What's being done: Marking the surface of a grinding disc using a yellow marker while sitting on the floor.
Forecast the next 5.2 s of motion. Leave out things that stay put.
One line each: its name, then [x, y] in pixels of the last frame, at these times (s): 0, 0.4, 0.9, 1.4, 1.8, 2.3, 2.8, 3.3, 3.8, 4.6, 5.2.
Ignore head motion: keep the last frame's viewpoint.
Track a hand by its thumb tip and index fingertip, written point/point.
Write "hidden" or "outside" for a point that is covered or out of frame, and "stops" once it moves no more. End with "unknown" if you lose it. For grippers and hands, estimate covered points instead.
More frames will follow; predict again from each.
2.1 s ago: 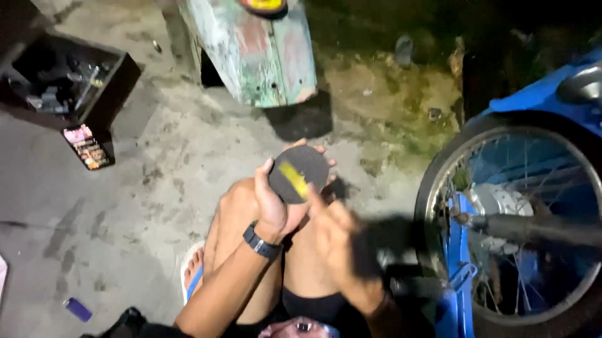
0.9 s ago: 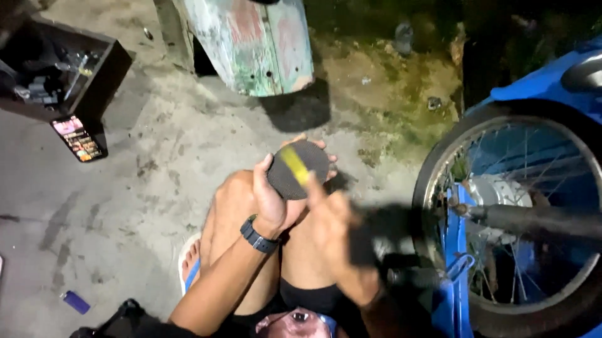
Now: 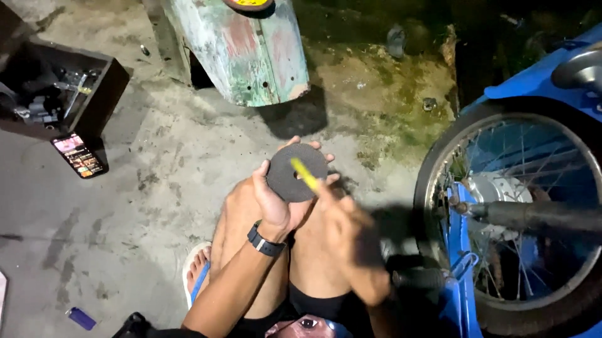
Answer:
dark gray grinding disc: [297, 173] [302, 175] [304, 166] [311, 160] [309, 157] [307, 162] [303, 160] [304, 164] [301, 160] [298, 164] [290, 164]
yellow-handled wire brush: [309, 179] [313, 183] [329, 163] [307, 180] [312, 170] [297, 179] [296, 177] [296, 181] [317, 167] [314, 173] [308, 195]
left hand: [267, 161]/[297, 137] [273, 163]/[303, 141] [275, 154]/[304, 132] [276, 144]/[309, 122] [278, 144]/[312, 121] [277, 146]/[307, 121] [273, 147]/[304, 122] [272, 152]/[302, 125] [270, 149]/[299, 123] [259, 153]/[298, 129] [254, 151]/[285, 130]
right hand: [327, 216]/[316, 186] [326, 209]/[320, 184] [336, 197]/[330, 170] [330, 207]/[316, 180] [333, 198]/[319, 171] [320, 197]/[304, 172] [320, 201]/[306, 173] [318, 206]/[308, 175] [329, 194]/[321, 170] [326, 205]/[313, 180] [329, 217]/[321, 198]

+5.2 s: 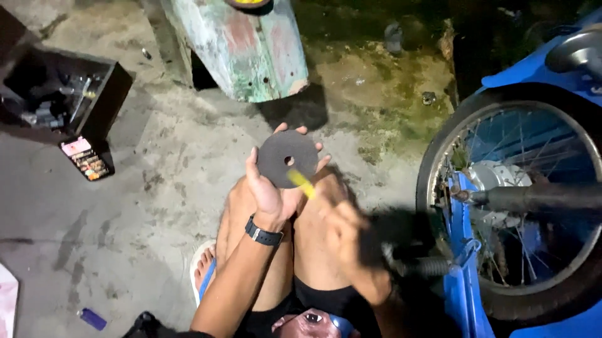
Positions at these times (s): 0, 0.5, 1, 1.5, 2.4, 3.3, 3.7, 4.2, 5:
dark gray grinding disc: [289, 160] [292, 160] [290, 160] [291, 160] [297, 161] [303, 166] [301, 165] [301, 163] [294, 163]
yellow-handled wire brush: [309, 190] [330, 170] [332, 172] [314, 190] [303, 194] [319, 160] [297, 185] [303, 171] [306, 168]
left hand: [252, 148]/[283, 126] [258, 149]/[285, 126] [257, 148]/[284, 125] [258, 148]/[286, 125] [265, 145]/[298, 126] [253, 147]/[307, 129] [253, 149]/[307, 130] [254, 147]/[305, 128] [259, 146]/[295, 126]
right hand: [330, 211]/[321, 193] [337, 197]/[331, 182] [338, 196]/[334, 195] [327, 213]/[319, 202] [325, 200]/[320, 203] [326, 185]/[323, 183] [336, 194]/[311, 173] [325, 181]/[315, 177] [325, 188]/[316, 182]

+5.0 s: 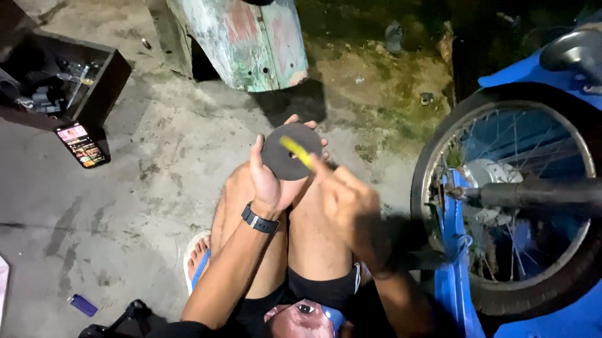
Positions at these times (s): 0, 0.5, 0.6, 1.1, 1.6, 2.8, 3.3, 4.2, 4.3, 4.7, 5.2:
dark gray grinding disc: [293, 152] [292, 150] [288, 148] [283, 144] [235, 174] [194, 197] stops
yellow-handled wire brush: [305, 157] [319, 153] [313, 162] [308, 179] [367, 177] [348, 178] [348, 178] [345, 174] [346, 175] [353, 179] [332, 173]
flat silver metal ring: hidden hidden hidden hidden hidden [249, 191] [249, 191] [250, 184] [250, 183] [251, 180] [237, 132]
left hand: [259, 134]/[295, 115] [258, 134]/[293, 112] [254, 134]/[288, 112] [247, 132]/[280, 109] [228, 162]/[228, 161] [235, 211]/[219, 186] [241, 225]/[241, 197] [262, 189]/[257, 182] [259, 190]/[253, 184] [251, 179]/[246, 175] [188, 127]/[222, 134]
right hand: [323, 177]/[315, 171] [334, 172]/[326, 158] [330, 179]/[321, 162] [324, 194]/[315, 177] [365, 191]/[364, 173] [348, 190]/[348, 178] [349, 189]/[348, 178] [345, 186]/[343, 175] [347, 187]/[345, 176] [354, 192]/[351, 179] [338, 191]/[335, 166]

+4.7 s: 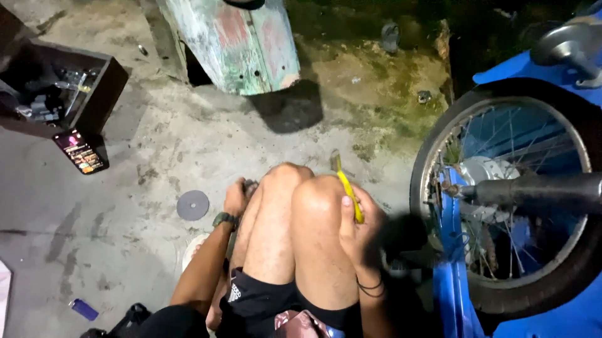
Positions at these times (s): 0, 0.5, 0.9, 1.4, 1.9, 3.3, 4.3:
dark gray grinding disc: [193, 205] [193, 205] [193, 205] [193, 205] [193, 205] [193, 205] [206, 173]
yellow-handled wire brush: [347, 186] [324, 181] [309, 182] [289, 172] [288, 161] [334, 165] [362, 159]
flat silver metal ring: [250, 188] [232, 142] [239, 149] [255, 154] [256, 161] [281, 160] [317, 157]
left hand: [251, 187]/[245, 183] [184, 137]/[217, 143] [191, 147]/[223, 129] [215, 154]/[243, 125] [222, 157]/[244, 130] [217, 161]/[253, 128] [189, 162]/[191, 170]
right hand: [348, 199]/[345, 186] [329, 199]/[327, 174] [315, 196]/[312, 175] [301, 210]/[295, 182] [301, 198]/[291, 170] [309, 175]/[313, 171] [336, 167]/[331, 172]

